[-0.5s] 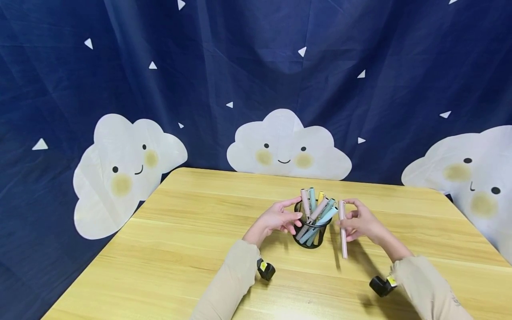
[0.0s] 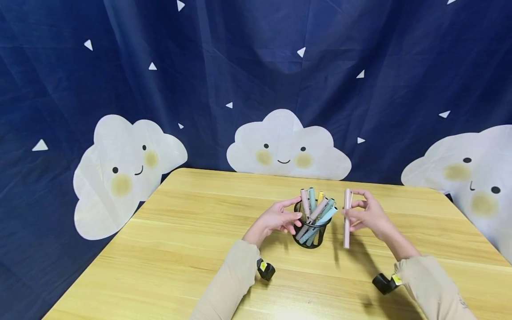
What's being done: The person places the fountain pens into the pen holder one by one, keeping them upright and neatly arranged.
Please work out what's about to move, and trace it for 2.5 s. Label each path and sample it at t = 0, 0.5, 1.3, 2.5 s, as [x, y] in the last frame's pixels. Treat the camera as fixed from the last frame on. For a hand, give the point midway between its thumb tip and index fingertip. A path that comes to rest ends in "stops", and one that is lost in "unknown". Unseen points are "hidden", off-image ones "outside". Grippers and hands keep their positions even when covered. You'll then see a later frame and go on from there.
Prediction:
pale pink fountain pen: [347, 219] [349, 209] [339, 197] [322, 207]
right hand: [347, 202] [349, 190] [355, 183] [332, 190]

